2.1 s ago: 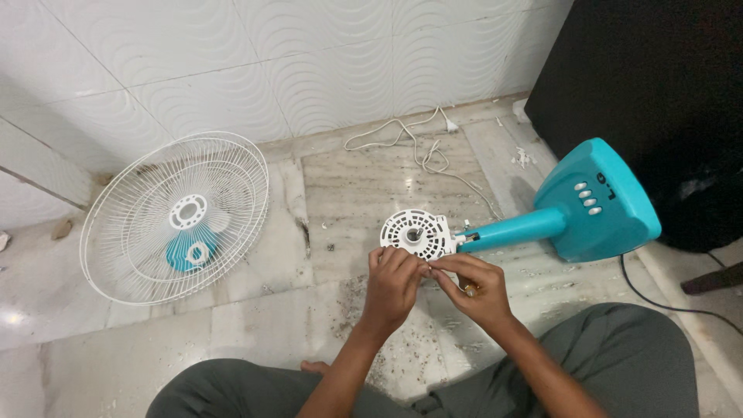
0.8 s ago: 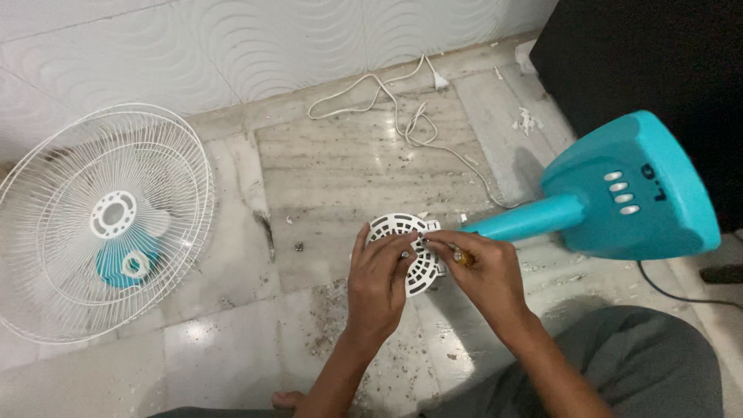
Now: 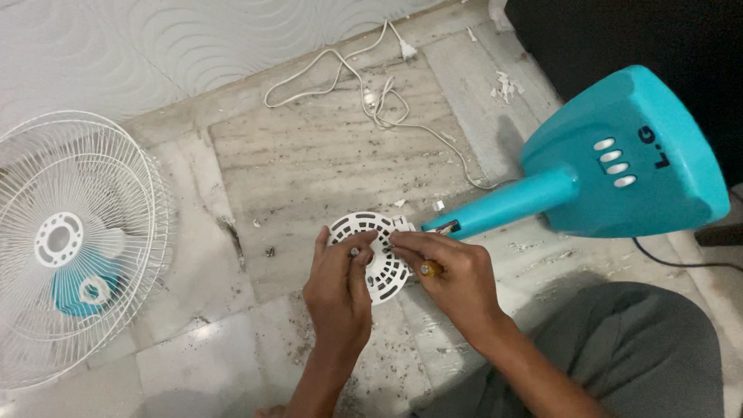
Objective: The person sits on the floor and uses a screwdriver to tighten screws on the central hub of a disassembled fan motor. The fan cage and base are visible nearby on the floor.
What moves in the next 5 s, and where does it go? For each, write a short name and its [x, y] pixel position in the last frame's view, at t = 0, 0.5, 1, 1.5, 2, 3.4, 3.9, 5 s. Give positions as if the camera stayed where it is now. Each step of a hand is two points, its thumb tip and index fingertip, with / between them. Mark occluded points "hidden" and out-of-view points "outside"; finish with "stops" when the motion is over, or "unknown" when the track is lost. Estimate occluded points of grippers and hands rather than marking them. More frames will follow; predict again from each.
yellow-handled screwdriver: [430, 269] [426, 282] [425, 281] [424, 282] [420, 270] [403, 275] [415, 267] [404, 270]
right hand: [400, 253]/[395, 233] [398, 258]/[396, 241] [395, 255]/[392, 237] [395, 255]/[393, 240] [401, 262]/[391, 241] [396, 269]/[385, 252] [397, 264]/[386, 247] [401, 279]/[394, 247]

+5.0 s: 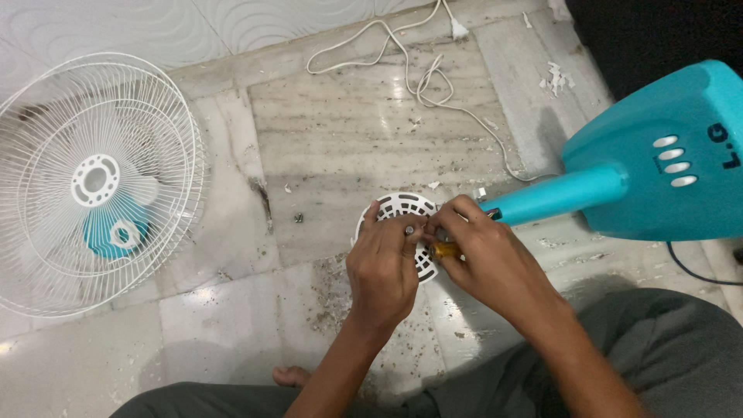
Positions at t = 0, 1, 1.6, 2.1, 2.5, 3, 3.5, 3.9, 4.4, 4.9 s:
yellow-handled screwdriver: [445, 248] [454, 241] stops
right hand: [440, 257]/[436, 224] [434, 250]/[429, 226] [443, 252]/[434, 225] [434, 249]/[434, 223] [433, 248]/[425, 226] [445, 249]/[435, 228] [441, 239]/[437, 221] stops

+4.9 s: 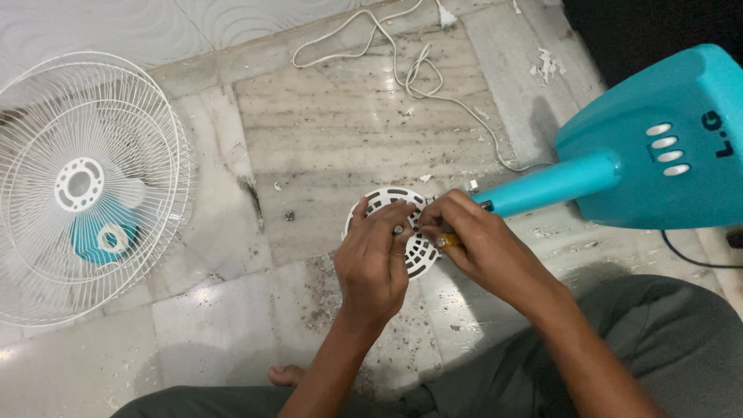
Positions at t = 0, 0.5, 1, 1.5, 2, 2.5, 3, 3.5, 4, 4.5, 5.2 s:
yellow-handled screwdriver: [447, 240] [444, 244] [441, 245] [440, 245] [440, 237] [435, 234] [434, 235] [432, 239] [437, 241] [437, 239] [446, 237]

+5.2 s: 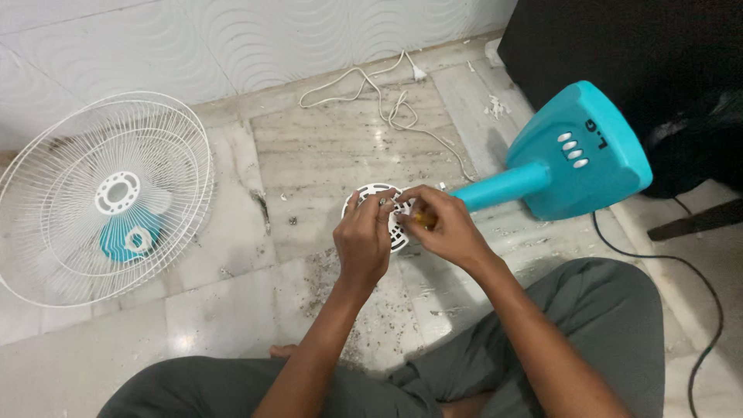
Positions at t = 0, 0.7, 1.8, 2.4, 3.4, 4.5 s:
yellow-handled screwdriver: [423, 217] [428, 198] [426, 201] [426, 194] [426, 197] [416, 191]
right hand: [407, 221]/[406, 203] [424, 198]/[426, 187] [424, 204]/[424, 189] [424, 198]/[422, 186] [408, 208]/[417, 195] [404, 205]/[403, 182]

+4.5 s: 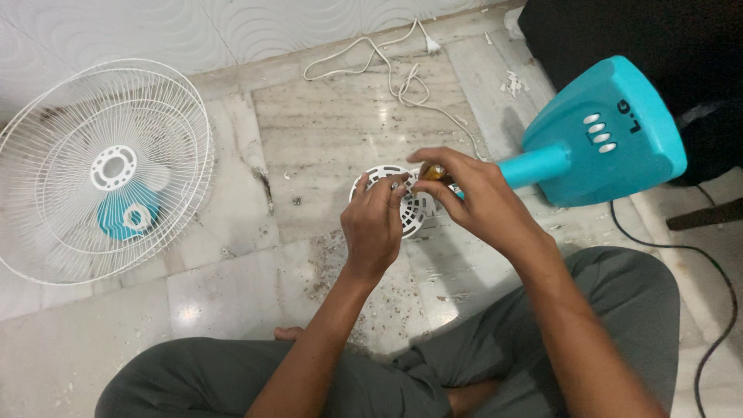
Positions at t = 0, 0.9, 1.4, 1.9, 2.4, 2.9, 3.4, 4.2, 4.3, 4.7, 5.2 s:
yellow-handled screwdriver: [432, 173] hidden hidden hidden hidden hidden hidden hidden hidden hidden [406, 182]
left hand: [399, 185]/[403, 185] [398, 185]/[401, 183] [393, 190]/[398, 183] [394, 186]/[397, 186] [394, 187]/[397, 187] [396, 185]/[395, 185] [388, 185]/[389, 186] [389, 184]/[387, 193] [389, 184]/[389, 190] [389, 185]/[389, 190] [395, 191]/[390, 180]
right hand: [419, 188]/[418, 163] [437, 184]/[425, 176] [427, 180]/[446, 183] [415, 177]/[423, 169] [416, 178]/[420, 178] [415, 180]/[429, 178] [416, 174]/[421, 179] [418, 187]/[409, 175] [417, 182]/[411, 177] [414, 181]/[421, 181] [436, 184]/[415, 176]

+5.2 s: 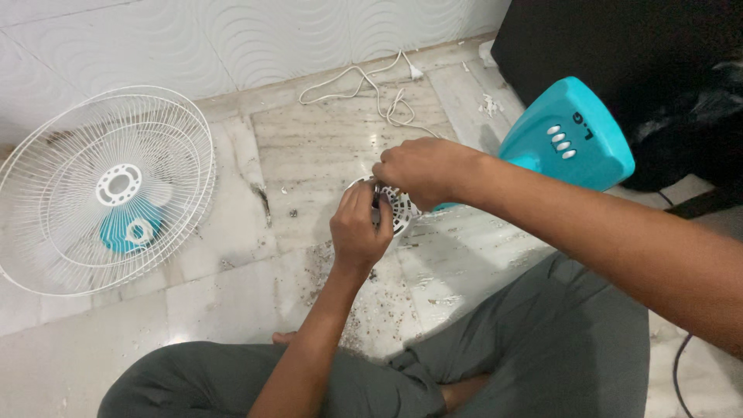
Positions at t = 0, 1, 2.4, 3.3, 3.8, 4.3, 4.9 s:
left hand: [383, 197]/[378, 187] [393, 215]/[383, 195] stops
right hand: [420, 190]/[400, 184] [398, 198]/[413, 183] [416, 187]/[403, 181] [396, 195]/[403, 185] [403, 191]/[411, 188] [402, 199]/[396, 193] [405, 199]/[406, 180]

